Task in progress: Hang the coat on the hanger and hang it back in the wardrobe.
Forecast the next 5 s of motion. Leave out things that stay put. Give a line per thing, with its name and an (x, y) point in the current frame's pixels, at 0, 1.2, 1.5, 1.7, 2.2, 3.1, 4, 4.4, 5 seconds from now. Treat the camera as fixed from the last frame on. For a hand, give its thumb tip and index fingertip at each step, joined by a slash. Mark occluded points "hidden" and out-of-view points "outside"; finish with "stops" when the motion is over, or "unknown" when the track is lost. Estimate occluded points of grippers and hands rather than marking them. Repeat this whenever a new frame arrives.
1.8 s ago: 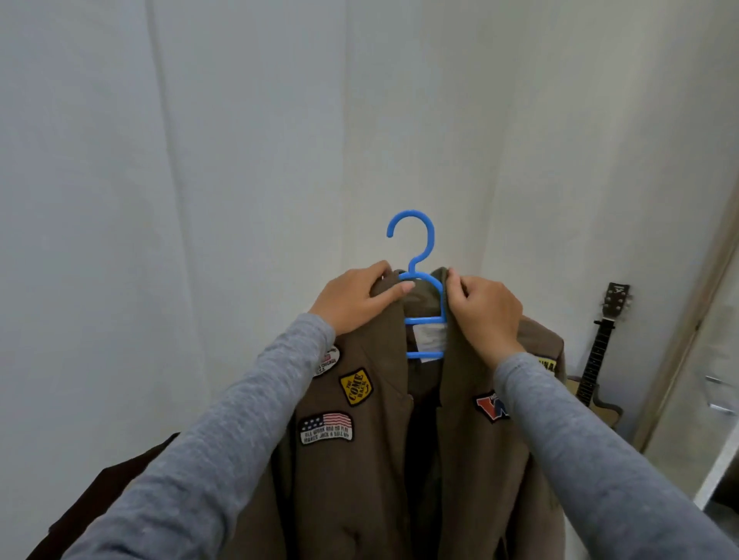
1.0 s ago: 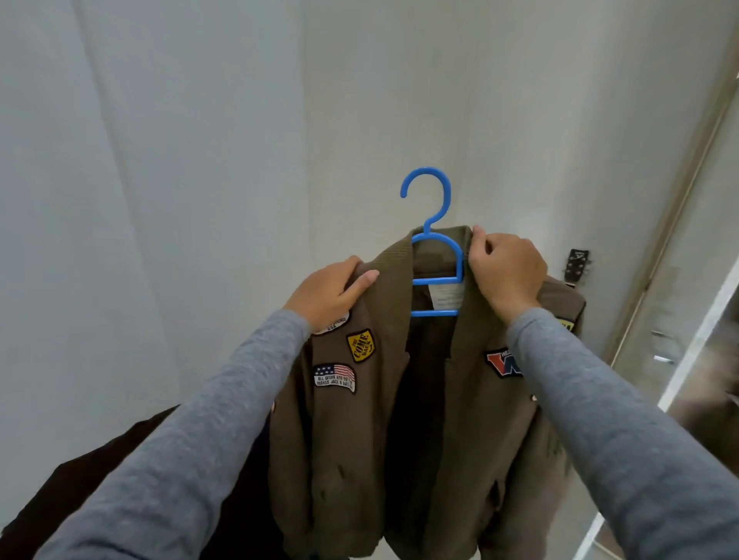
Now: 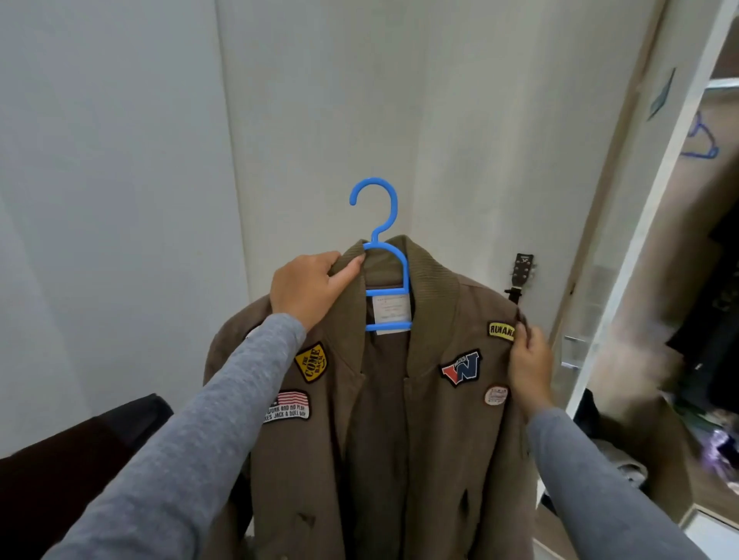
olive jacket with patches: (381, 416) outside outside outside outside outside outside outside outside
blue plastic hanger: (381, 254) (452, 373) (600, 450) outside outside outside outside outside outside
left hand: (358, 254)/(331, 285) (417, 374)/(383, 396) (568, 526)/(541, 447) outside outside outside outside outside outside
right hand: (519, 325)/(511, 337) (531, 460)/(557, 499) outside outside outside outside outside outside outside

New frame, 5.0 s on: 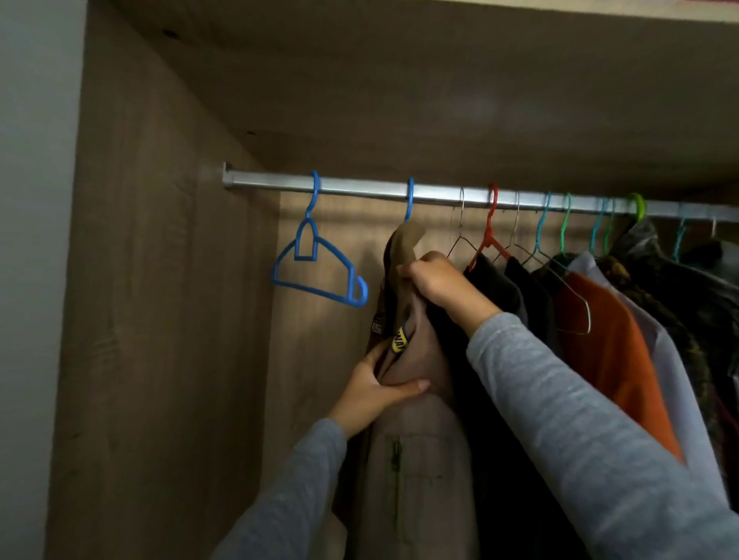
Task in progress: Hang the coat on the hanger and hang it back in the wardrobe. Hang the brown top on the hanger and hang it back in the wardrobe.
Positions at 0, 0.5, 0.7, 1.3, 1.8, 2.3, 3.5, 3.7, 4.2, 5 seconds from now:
olive jacket with patches: (410, 421) (394, 397) (394, 397) (394, 397) (394, 397) (394, 397) hidden hidden hidden hidden
blue plastic hanger: (312, 256) (312, 256) (314, 254) (306, 276) (305, 323) (377, 522) hidden hidden hidden hidden
left hand: (424, 384)/(401, 346) (292, 305)/(326, 317) (304, 281)/(319, 285) (306, 316)/(305, 302) (292, 381)/(291, 355) outside unknown
right hand: (399, 267)/(408, 269) (309, 235)/(322, 240) (317, 249)/(319, 255) (314, 304)/(312, 317) (319, 409)/(318, 412) outside unknown

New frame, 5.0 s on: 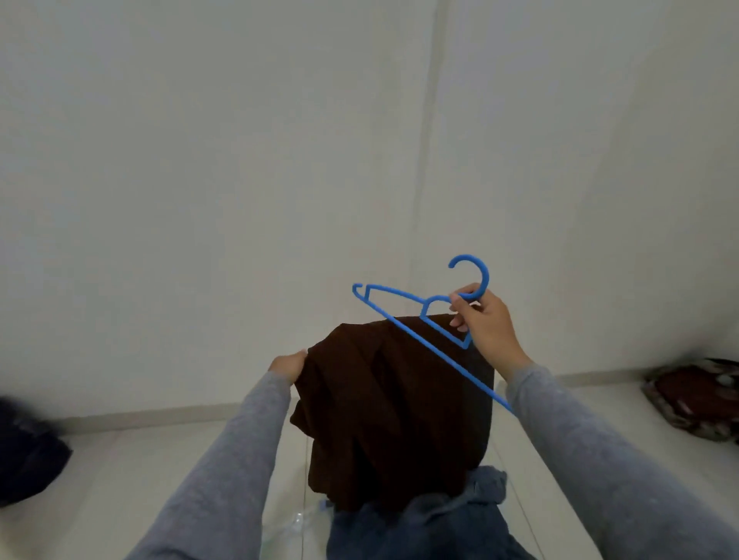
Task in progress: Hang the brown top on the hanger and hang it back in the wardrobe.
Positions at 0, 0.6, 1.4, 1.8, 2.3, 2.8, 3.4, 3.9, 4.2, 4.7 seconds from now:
blue plastic hanger: (441, 329) (436, 346) (450, 296) (487, 261) (537, 250) (522, 250) (495, 336) (443, 274) (450, 276) (504, 186)
brown long-sleeved top: (387, 410) (381, 400) (374, 358) (406, 371) (431, 379) (429, 381) (395, 374) (387, 358) (398, 343) (432, 352)
left hand: (306, 353)/(298, 367) (359, 326)/(365, 332) (333, 244)/(336, 246) (306, 359)/(312, 341) (359, 385)/(322, 388) (339, 359)/(334, 340) (337, 243)/(347, 254) (382, 171)/(398, 161) (371, 165)/(376, 155) (428, 272)/(423, 266)
right hand: (453, 296)/(453, 300) (426, 321)/(422, 321) (430, 257)/(428, 263) (480, 226)/(479, 231) (539, 255)/(537, 259) (531, 261)/(524, 264) (475, 275)/(464, 280) (381, 257)/(408, 231) (447, 232)/(441, 248) (500, 146)/(480, 153)

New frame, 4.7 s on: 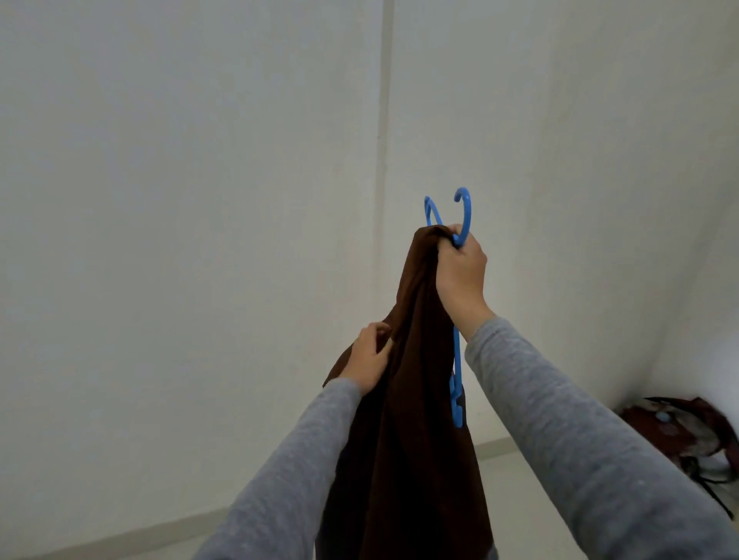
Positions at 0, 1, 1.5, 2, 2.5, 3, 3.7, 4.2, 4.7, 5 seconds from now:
blue plastic hanger: (454, 266) (496, 327) (484, 389) (456, 298) (466, 242) (434, 302) (435, 330) (439, 333) (467, 335) (471, 322)
brown long-sleeved top: (410, 416) (434, 449) (420, 443) (425, 437) (428, 428) (415, 412) (412, 444) (425, 449) (433, 456) (433, 454)
left hand: (400, 339)/(394, 333) (352, 353)/(358, 348) (376, 309)/(370, 315) (398, 306)/(395, 306) (394, 303)/(393, 304) (366, 261)/(362, 260) (314, 289)/(316, 289) (345, 281)/(349, 282) (397, 307)/(391, 310) (387, 306)/(391, 317)
right hand: (446, 237)/(433, 243) (487, 309)/(480, 319) (467, 367)/(455, 361) (485, 271)/(476, 275) (506, 236)/(501, 236) (468, 293)/(464, 295) (463, 322)/(466, 334) (439, 328)/(446, 340) (463, 296)/(465, 311) (466, 279)/(469, 295)

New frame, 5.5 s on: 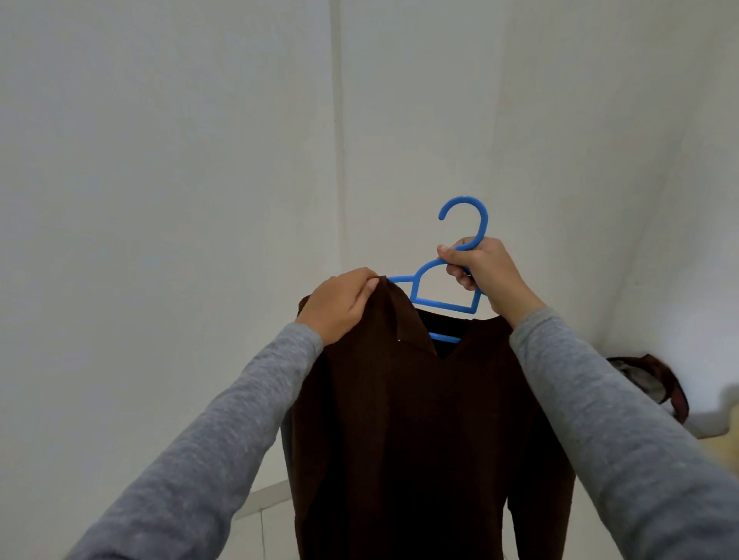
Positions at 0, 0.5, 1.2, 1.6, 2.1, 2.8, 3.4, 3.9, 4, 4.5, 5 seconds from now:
blue plastic hanger: (446, 289) (456, 276) (440, 180) (415, 167) (424, 171) (559, 264) hidden hidden hidden hidden hidden
brown long-sleeved top: (416, 427) (423, 419) (418, 351) (400, 342) (413, 359) (486, 461) outside hidden hidden hidden hidden
left hand: (373, 276)/(376, 283) (379, 274)/(368, 292) (362, 186)/(354, 195) (332, 176)/(329, 184) (333, 175)/(329, 183) (383, 295)/(362, 282) (690, 363)/(687, 387) outside outside unknown
right hand: (437, 246)/(444, 261) (443, 231)/(449, 248) (548, 204)/(562, 206) (545, 233)/(537, 236) (527, 196)/(518, 181) (578, 246)/(576, 266) outside unknown

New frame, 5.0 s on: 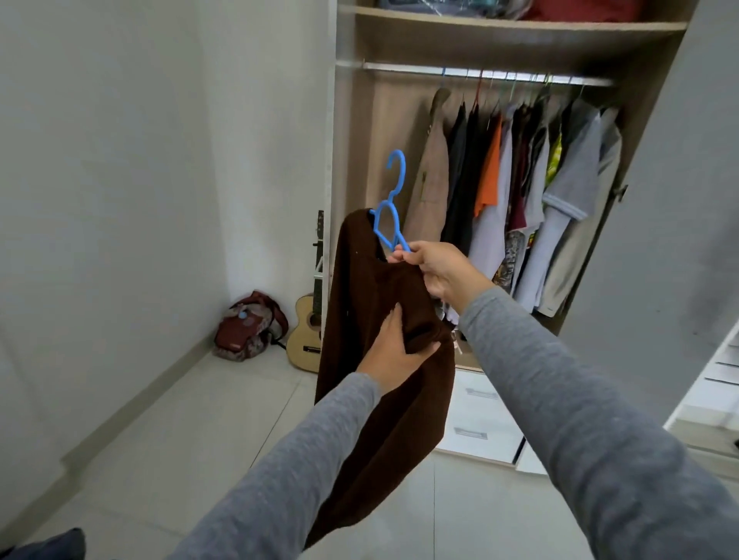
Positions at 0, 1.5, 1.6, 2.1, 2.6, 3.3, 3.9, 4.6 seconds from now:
blue plastic hanger: (388, 225) (395, 111) (398, 102) (412, 83) (420, 90) (423, 95) (423, 95) hidden
brown long-sleeved top: (381, 364) (396, 197) (394, 186) (398, 156) (410, 153) (411, 167) (407, 199) hidden
left hand: (441, 341)/(399, 300) (406, 167)/(396, 163) (404, 157)/(397, 153) (407, 133)/(405, 127) (415, 133)/(413, 130) (405, 203)/(409, 198) (431, 270)/(433, 272) (734, 277)/(716, 266)
right hand: (404, 264)/(390, 254) (396, 129)/(393, 124) (397, 120)/(395, 114) (403, 96)/(400, 92) (411, 101)/(407, 97) (409, 163)/(409, 158) (457, 226)/(448, 226) outside

